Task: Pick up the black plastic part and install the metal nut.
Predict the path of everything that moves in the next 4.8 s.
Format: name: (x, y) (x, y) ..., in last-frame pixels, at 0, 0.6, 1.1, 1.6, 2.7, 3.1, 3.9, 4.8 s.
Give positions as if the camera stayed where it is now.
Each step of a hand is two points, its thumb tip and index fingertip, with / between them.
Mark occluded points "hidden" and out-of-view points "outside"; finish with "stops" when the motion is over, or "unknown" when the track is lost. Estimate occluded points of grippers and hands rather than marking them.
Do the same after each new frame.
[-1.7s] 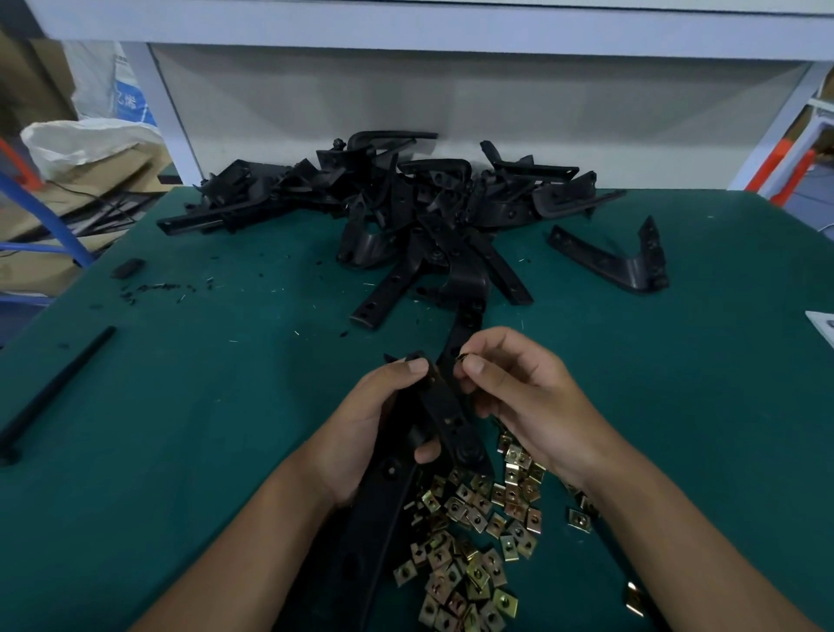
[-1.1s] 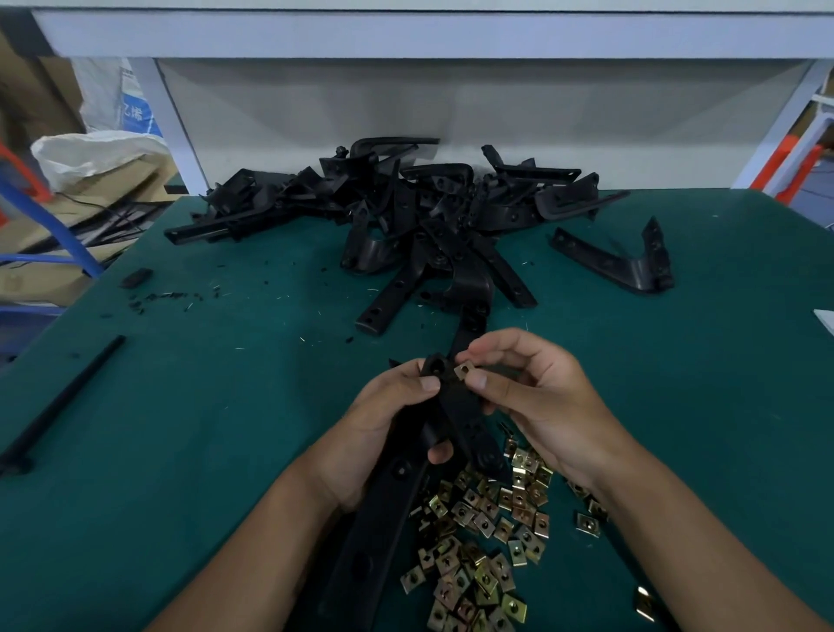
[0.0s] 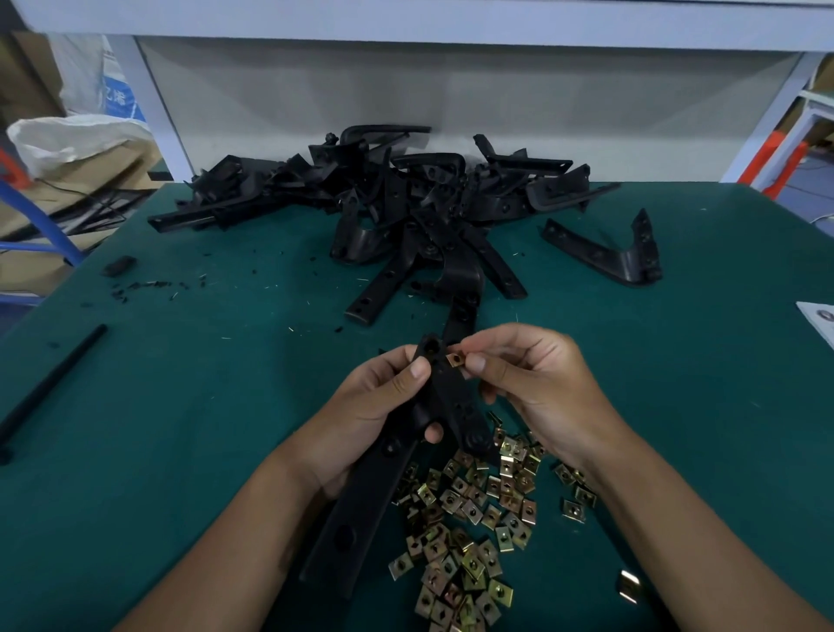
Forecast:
black plastic bracket: (399, 433) (397, 446) (400, 446) (402, 432) (373, 412) (378, 413) (394, 431) (396, 425)
brass clip nut: (455, 358) (458, 375) (462, 378) (457, 364) (400, 334) (408, 339) (418, 347) (418, 340)
brass clip nut: hidden hidden hidden hidden hidden (493, 383) (473, 356) (471, 362)
left hand: (434, 356)/(457, 369) (435, 377)/(449, 391) (450, 381)/(450, 387) (438, 371)/(445, 372) (396, 337)/(420, 343) (402, 343)/(422, 344) (451, 402)/(442, 360) (439, 394)/(431, 360)
right hand: (467, 357)/(459, 341) (472, 375)/(462, 367) (468, 379)/(456, 384) (457, 353)/(454, 385) (472, 420)/(481, 414) (490, 366)/(484, 362) (480, 358)/(466, 338) (483, 363)/(470, 343)

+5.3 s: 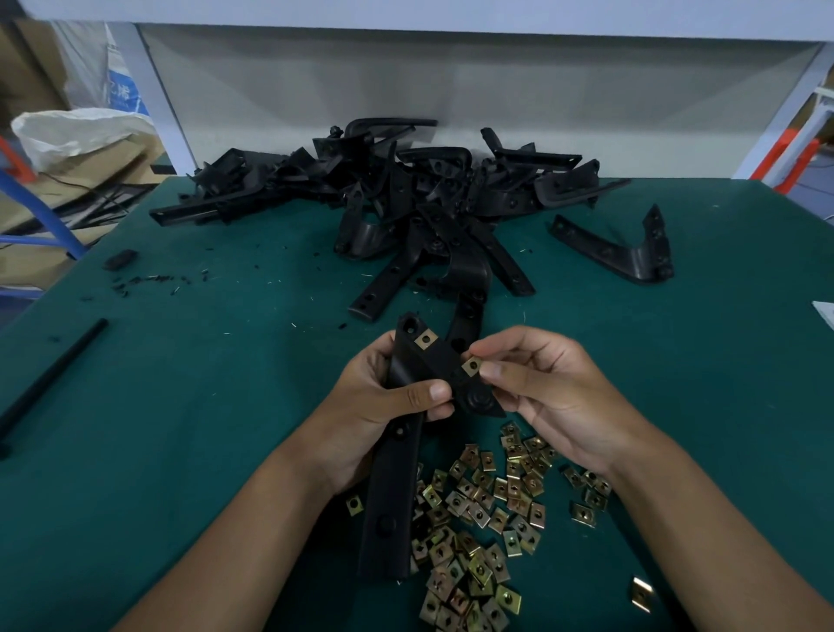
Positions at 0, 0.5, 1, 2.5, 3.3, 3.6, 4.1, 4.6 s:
black plastic bracket: (401, 427) (404, 426) (405, 423) outside outside outside hidden hidden
black plastic bracket: (465, 326) (465, 326) (465, 326) (465, 326) (465, 326) (465, 326) (465, 326) (419, 378)
brass clip nut: (426, 339) (424, 338) (419, 333) outside outside hidden hidden hidden
brass clip nut: (472, 366) (466, 367) (457, 364) outside outside hidden hidden hidden
left hand: (449, 394)/(441, 357) (454, 388)/(447, 358) (448, 379)/(442, 354) (699, 526)/(754, 475) outside outside (474, 357)/(448, 322) (420, 369)/(406, 360)
right hand: (485, 373)/(472, 351) (489, 355)/(472, 342) (497, 346)/(473, 330) unknown

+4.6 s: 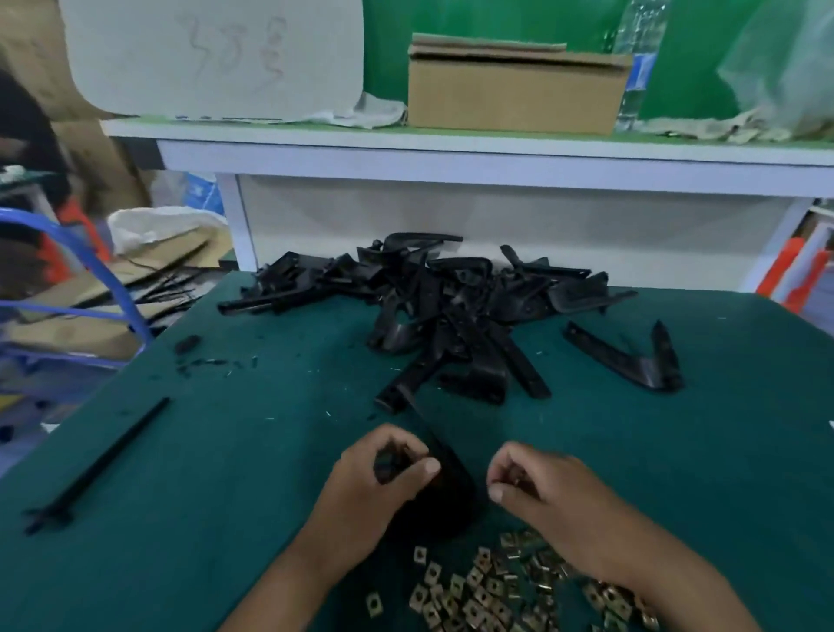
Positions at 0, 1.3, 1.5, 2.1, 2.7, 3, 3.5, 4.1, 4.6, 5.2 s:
black plastic bracket: (440, 476) (417, 471) (418, 471) (422, 486) (429, 474) (438, 475) (438, 471) (433, 457) (407, 442) (418, 448)
brass clip nut: hidden hidden hidden hidden (472, 457) (477, 454) (472, 465) (460, 454) (433, 440) (446, 447)
left hand: (443, 468)/(430, 458) (445, 466)/(446, 439) (447, 468)/(448, 440) (472, 482)/(469, 468) (460, 472)/(445, 439) (459, 471)/(454, 457) (461, 477)/(454, 458) (457, 465)/(450, 450) (442, 455)/(435, 435) (463, 483)/(447, 442)
right hand: (483, 485)/(492, 494) (479, 456)/(483, 462) (491, 456)/(483, 455) (473, 476)/(471, 480) (482, 454)/(475, 457) (487, 449)/(480, 450) (483, 458)/(474, 456) (477, 470)/(472, 465) (474, 554)/(480, 539) (474, 490)/(478, 496)

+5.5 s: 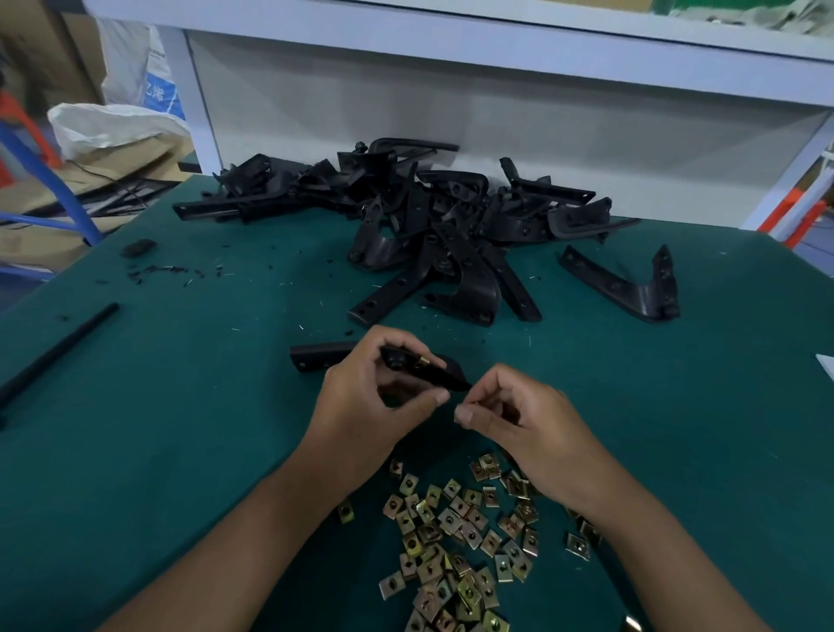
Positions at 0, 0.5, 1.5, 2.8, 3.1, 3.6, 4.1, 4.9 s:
brass clip nut: (424, 361) (439, 371) (418, 357) (418, 371) (417, 371) (429, 379) (403, 353) (405, 356)
brass clip nut: (460, 417) (464, 414) (484, 375) (460, 384) (458, 382) (458, 395) (449, 367) (449, 371)
left hand: (447, 393)/(428, 356) (458, 414)/(436, 359) (431, 368)/(417, 351) (444, 395)/(423, 356) (445, 398)/(422, 355) (453, 403)/(435, 358) (443, 373)/(411, 342) (446, 379)/(419, 347)
right hand: (455, 410)/(465, 413) (461, 397)/(456, 406) (479, 382)/(487, 351) (459, 387)/(470, 364) (456, 385)/(470, 373) (453, 404)/(462, 388) (460, 390)/(464, 353) (457, 395)/(456, 372)

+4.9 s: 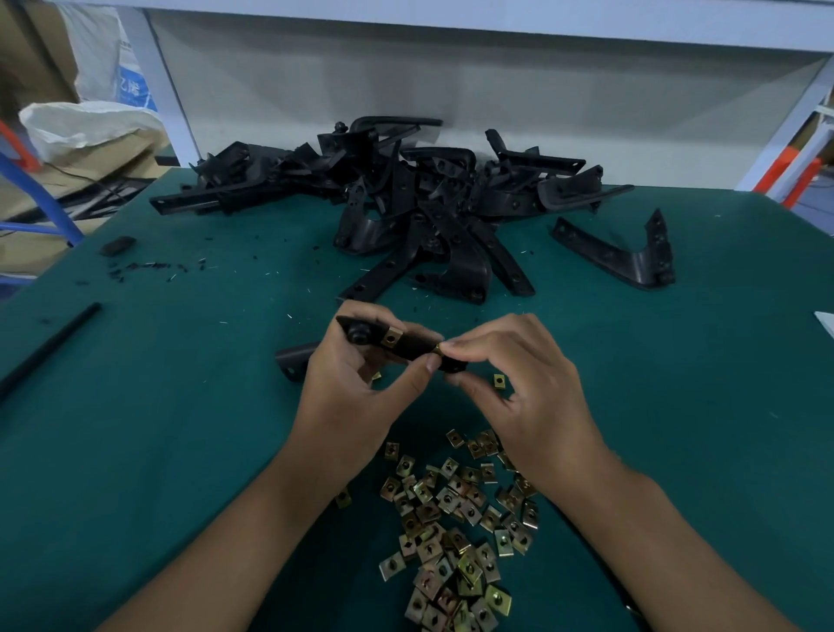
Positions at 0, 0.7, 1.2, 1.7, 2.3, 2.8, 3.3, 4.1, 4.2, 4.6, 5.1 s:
black plastic bracket: (378, 339) (403, 337) (513, 354) hidden hidden hidden hidden hidden hidden hidden hidden
black plastic bracket: (391, 265) (391, 265) (391, 265) (391, 265) (391, 265) (389, 271) (375, 284) (461, 260) (478, 268) (449, 266) (397, 303)
brass clip nut: (392, 336) (416, 328) (493, 330) hidden hidden hidden hidden hidden hidden hidden hidden
brass clip nut: (439, 349) (461, 335) (578, 338) hidden hidden hidden hidden hidden hidden hidden hidden
left hand: (436, 357)/(405, 326) (415, 335)/(412, 312) (488, 346)/(468, 304) unknown
right hand: (450, 374)/(447, 350) (468, 348)/(472, 324) (615, 334)/(617, 311) unknown

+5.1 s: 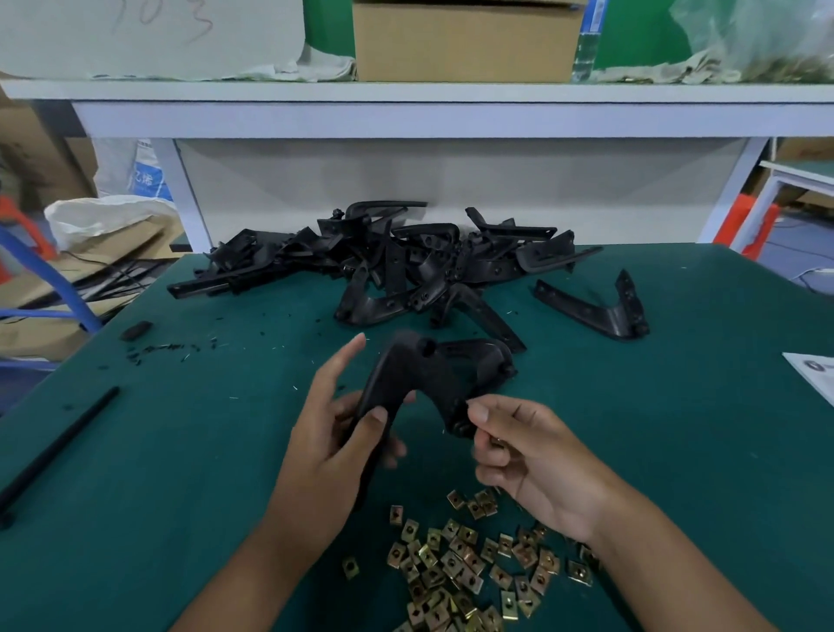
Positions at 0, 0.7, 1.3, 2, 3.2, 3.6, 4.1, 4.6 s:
black plastic bracket: (394, 374) (384, 483) (387, 500) (392, 503) (381, 526) (381, 524) (387, 516) (400, 506)
brass clip nut: hidden (471, 413) (450, 425) (462, 426) (441, 434) (441, 434) (437, 425) (453, 428)
left hand: (381, 403)/(356, 338) (415, 412)/(425, 431) (411, 423)/(409, 445) (422, 428)/(420, 439) (444, 443)/(444, 451) (438, 445)/(443, 449) (428, 422)/(435, 436) (429, 448)/(426, 430)
right hand: (464, 414)/(462, 422) (471, 420)/(459, 392) (459, 438)/(446, 414) (460, 429)/(459, 422) (440, 441)/(445, 410) (437, 445)/(445, 410) (441, 426)/(435, 413) (457, 428)/(458, 418)

